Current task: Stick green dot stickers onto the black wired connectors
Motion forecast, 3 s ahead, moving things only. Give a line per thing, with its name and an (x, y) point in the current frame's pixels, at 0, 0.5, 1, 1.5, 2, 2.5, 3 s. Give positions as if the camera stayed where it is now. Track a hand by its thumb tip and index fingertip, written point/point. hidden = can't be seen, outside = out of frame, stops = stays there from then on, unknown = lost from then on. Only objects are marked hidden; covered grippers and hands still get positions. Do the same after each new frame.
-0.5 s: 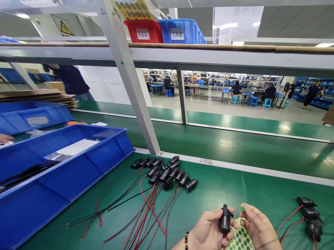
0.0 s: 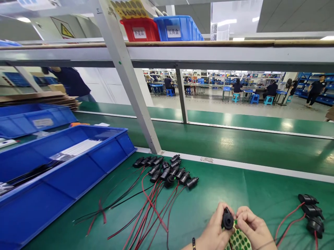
green dot sticker: (236, 222) (234, 227) (233, 228) (234, 227) (234, 228) hidden hidden
left hand: (234, 231)/(232, 219) (228, 236)/(233, 222) (227, 233)/(231, 223) (224, 238)/(231, 223) (225, 237)/(231, 224) (228, 235)/(231, 224) (227, 233)/(231, 221)
right hand: (239, 218)/(238, 228) (236, 223)/(237, 234) (234, 224)/(236, 235) (237, 225)/(236, 234) (236, 226)/(237, 237) (236, 227)/(236, 236) (235, 227)/(231, 233)

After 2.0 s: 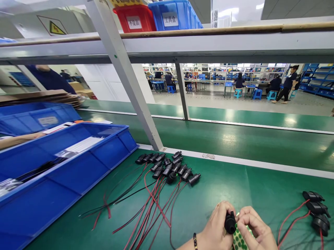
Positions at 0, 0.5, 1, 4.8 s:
yellow sheet of green dot stickers: (241, 238) (242, 234) (241, 237) (225, 233)
black wired connector: (230, 222) (230, 223) (229, 220) (169, 161)
left hand: (227, 234)/(233, 221) (230, 231)/(234, 221) (229, 230)/(233, 218) (170, 166)/(172, 157)
right hand: (239, 223)/(239, 233) (238, 224)/(239, 232) (237, 224)/(233, 229) (231, 221)/(228, 219)

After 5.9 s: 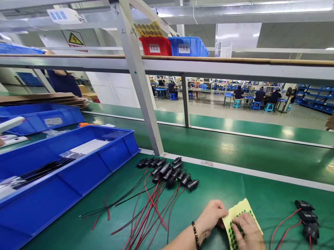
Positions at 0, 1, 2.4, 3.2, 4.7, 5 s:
yellow sheet of green dot stickers: (242, 222) (241, 218) (251, 216) stops
black wired connector: (304, 206) (304, 206) (227, 212) (225, 217) (228, 221) (228, 221)
left hand: (231, 211)/(223, 214) (233, 211)/(224, 213) (229, 218)/(238, 219) (232, 224)/(228, 220) (231, 226)/(230, 223) (232, 229)/(231, 224)
right hand: (234, 223)/(232, 226) (236, 220)/(232, 221) (234, 225)/(231, 195) (234, 221)/(233, 231) (235, 225)/(234, 233) (235, 226)/(234, 233)

